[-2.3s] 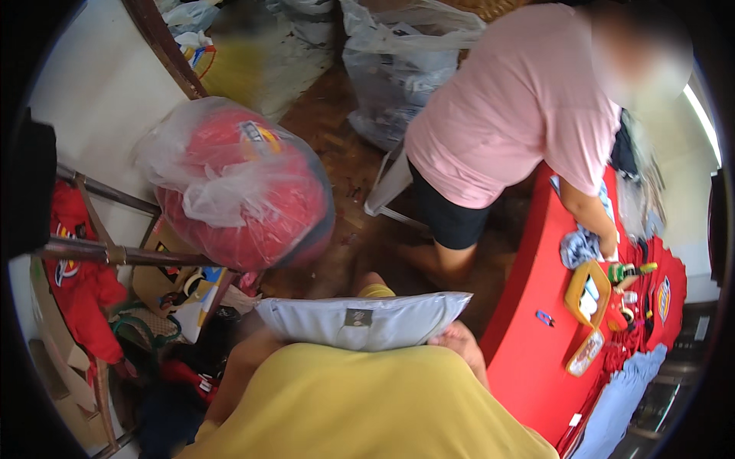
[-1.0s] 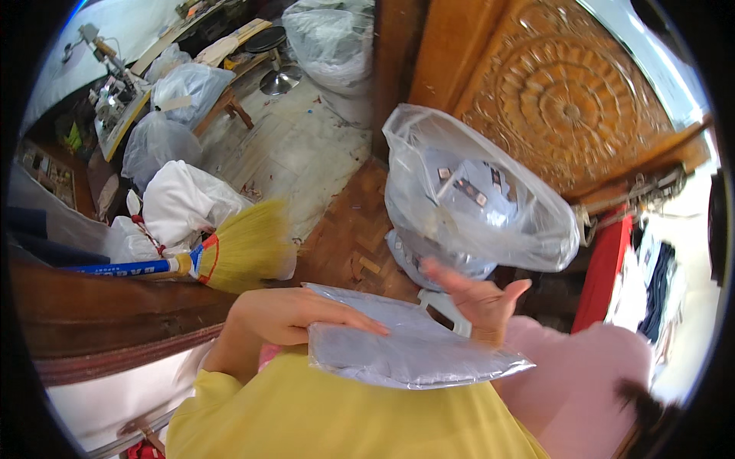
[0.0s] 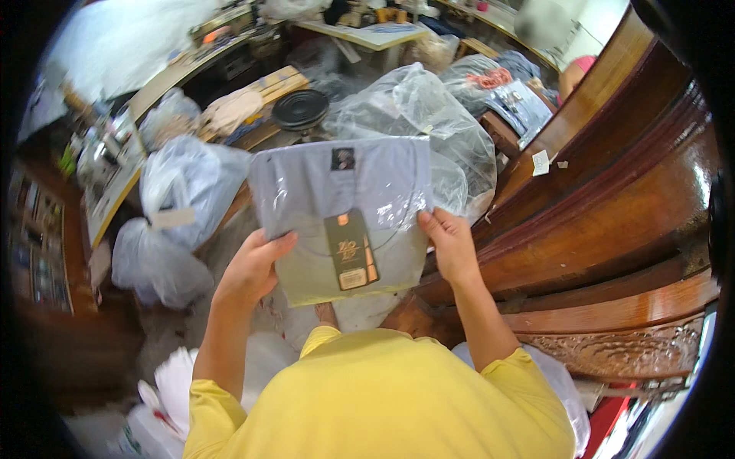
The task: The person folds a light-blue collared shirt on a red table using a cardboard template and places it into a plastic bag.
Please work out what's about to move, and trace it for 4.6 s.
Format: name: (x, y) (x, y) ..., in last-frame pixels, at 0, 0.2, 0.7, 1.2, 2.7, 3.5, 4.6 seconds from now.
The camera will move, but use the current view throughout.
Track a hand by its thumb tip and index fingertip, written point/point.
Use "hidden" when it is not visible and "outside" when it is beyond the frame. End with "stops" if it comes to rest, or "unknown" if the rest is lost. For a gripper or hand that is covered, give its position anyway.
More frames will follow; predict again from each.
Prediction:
folded shirt in clear plastic bag: (342, 218) (409, 133) (480, 52) (512, 92) (527, 87) (529, 83) hidden
left hand: (295, 235)/(307, 229) (363, 125)/(372, 131) (462, 35)/(467, 42) (498, 70)/(500, 75) (522, 84)/(525, 86) (514, 70)/(516, 75) outside
right hand: (422, 219)/(419, 227) (476, 160)/(468, 159) (599, 152)/(613, 146) (615, 223)/(639, 257) (612, 221)/(638, 260) (592, 192)/(628, 229) unknown

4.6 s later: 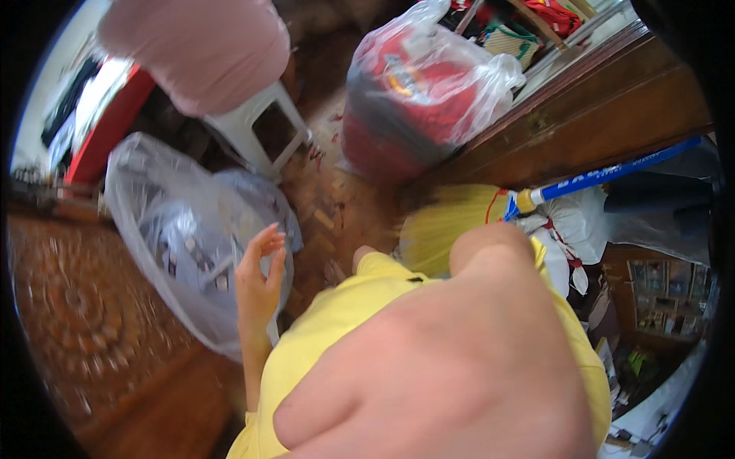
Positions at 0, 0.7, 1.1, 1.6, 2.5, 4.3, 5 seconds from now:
left hand: (279, 255)/(272, 233) (260, 107)/(258, 98) (258, 30)/(274, 34) outside outside outside outside

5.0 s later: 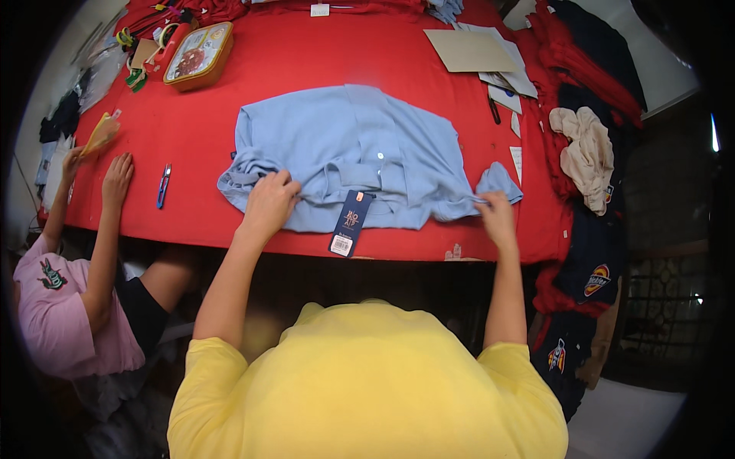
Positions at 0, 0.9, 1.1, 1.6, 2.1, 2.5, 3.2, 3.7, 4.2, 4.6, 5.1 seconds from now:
light-blue collared shirt: (354, 158) (335, 151) (346, 156) (356, 162) (352, 161) (362, 149) (339, 141) (342, 149) stops
left hand: (296, 204)/(296, 194) (226, 206)/(227, 208) (250, 225)/(241, 226) (231, 232)/(221, 217) (238, 191)/(232, 178) (266, 66)/(254, 63) (244, 76)/(238, 75) (270, 127)/(268, 109) (175, 136)/(146, 133) (43, 229)/(30, 244) unknown
right hand: (480, 202)/(482, 195) (446, 104)/(443, 99) (463, 150)/(454, 139) (495, 223)/(503, 203) (463, 166)/(463, 152) (455, 65)/(454, 63) (434, 83)/(442, 70) (454, 122)/(457, 112) (469, 175)/(479, 162) stops

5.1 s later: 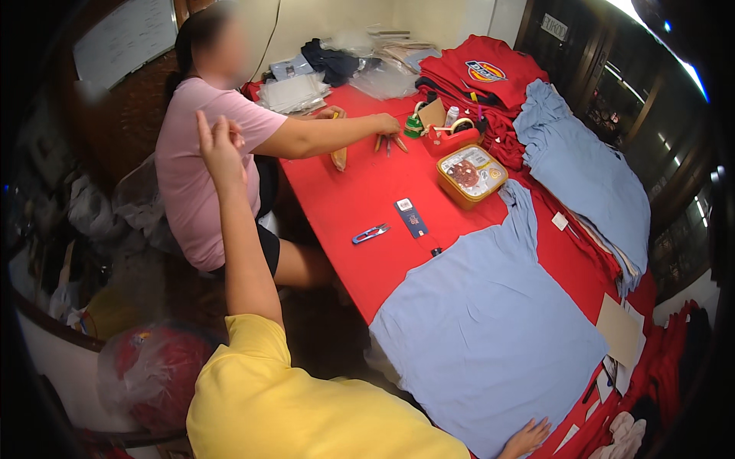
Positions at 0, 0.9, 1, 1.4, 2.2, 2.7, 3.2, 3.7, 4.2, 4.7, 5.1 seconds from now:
light-blue collared shirt: (488, 333) (488, 333) (488, 333) (486, 348) (474, 351) (467, 346) (467, 346) (463, 335) (469, 353) (492, 342) (492, 342)
tan cardboard template: (619, 329) (619, 329) (619, 329) (619, 329) (619, 329) (619, 329) (618, 332) (576, 280) (482, 280) (457, 295) (461, 296)
left hand: (228, 118)/(206, 106) (367, 171)/(362, 159) (403, 233)/(405, 227) (402, 291)/(406, 274) (456, 287)/(463, 266) (486, 256)/(492, 238) (488, 259)/(494, 248) (408, 272)/(403, 265) (401, 274)/(397, 263) (394, 263)/(393, 259) (451, 299)/(456, 287)
right hand: (533, 422)/(548, 419) (531, 429)/(546, 427) (530, 435)/(545, 433) outside (532, 417)/(533, 418) (586, 371)/(591, 364) (604, 345)/(610, 357) (596, 309)/(606, 290) (517, 282)/(516, 266) (496, 281)/(491, 268) (497, 284)/(492, 271)

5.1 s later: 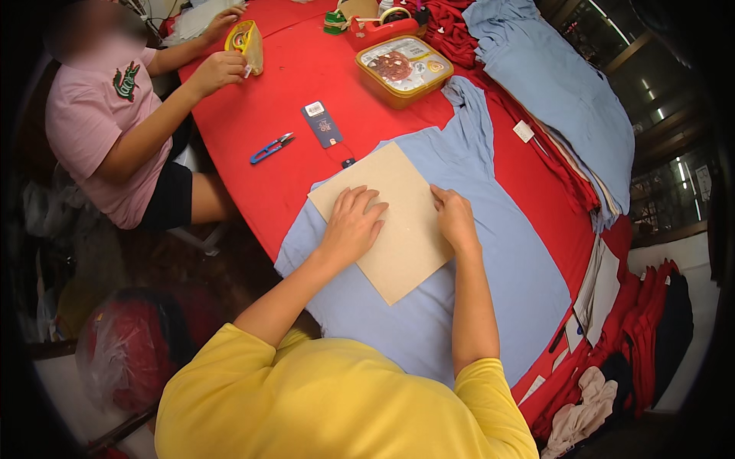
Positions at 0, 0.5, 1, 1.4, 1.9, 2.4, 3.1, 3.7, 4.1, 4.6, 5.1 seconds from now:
light-blue collared shirt: (431, 281) (431, 281) (430, 277) (434, 278) (434, 278) (434, 278) (447, 278) (445, 306) (448, 326) (427, 318) (422, 313)
tan cardboard template: (387, 220) (391, 218) (389, 220) (387, 218) (391, 218) (389, 218) (395, 218) (361, 175) (353, 174) (371, 164) (371, 164)
left hand: (379, 223)/(384, 207) (385, 214)/(385, 187) (304, 187)/(299, 186) (301, 178)/(301, 177) (387, 215)/(388, 188) (390, 216)/(388, 186) (393, 224)/(389, 184) (373, 206)/(385, 171) (370, 207)/(387, 195) (363, 218)/(389, 196) (365, 219)/(377, 200)
right hand: (441, 202)/(434, 186) (443, 199)/(435, 183) (443, 202)/(435, 185) (441, 201)/(433, 185) (442, 200)/(434, 184) (442, 201)/(435, 184) (463, 148)/(475, 139) (409, 214)/(407, 193) (537, 350)/(542, 340) (521, 344)/(534, 339) (509, 385)/(512, 380)

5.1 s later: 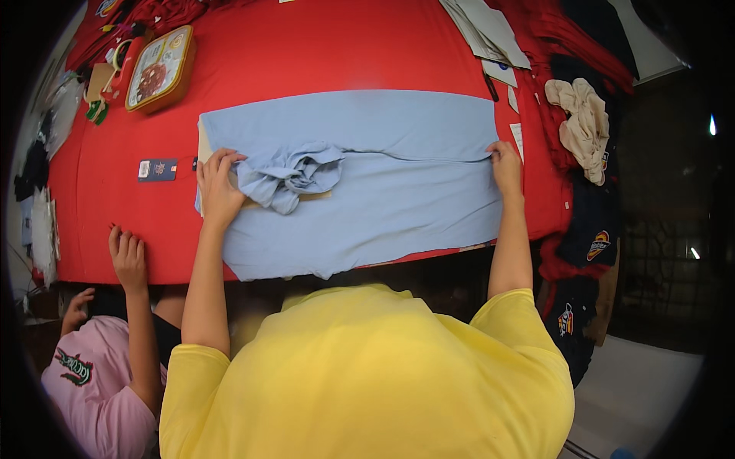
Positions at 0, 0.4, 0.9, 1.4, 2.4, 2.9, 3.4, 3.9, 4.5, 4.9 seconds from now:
light-blue collared shirt: (356, 181) (345, 188) (325, 201) (327, 200) (313, 191) (319, 158) (365, 144) (366, 136) (308, 138) (258, 131)
tan cardboard template: (204, 149) (225, 183) (249, 188) (245, 189) (259, 185) (197, 139) stops
left hand: (249, 181)/(239, 161) (245, 197)/(237, 166) (241, 194)/(238, 166) (244, 195)/(237, 152) (249, 186)/(240, 151) (235, 159)/(227, 148) (224, 144)/(216, 141) (212, 144)/(205, 144) (220, 145)/(215, 141) (226, 157)/(220, 144)
right hand: (495, 153)/(492, 147) (448, 159)/(450, 148) (312, 228)/(308, 211) (357, 147)/(347, 133) (307, 273)/(299, 270) (393, 140)/(397, 127) (516, 145)/(512, 140) (478, 115)/(484, 110) (328, 76)/(324, 63) (248, 43)/(242, 37)

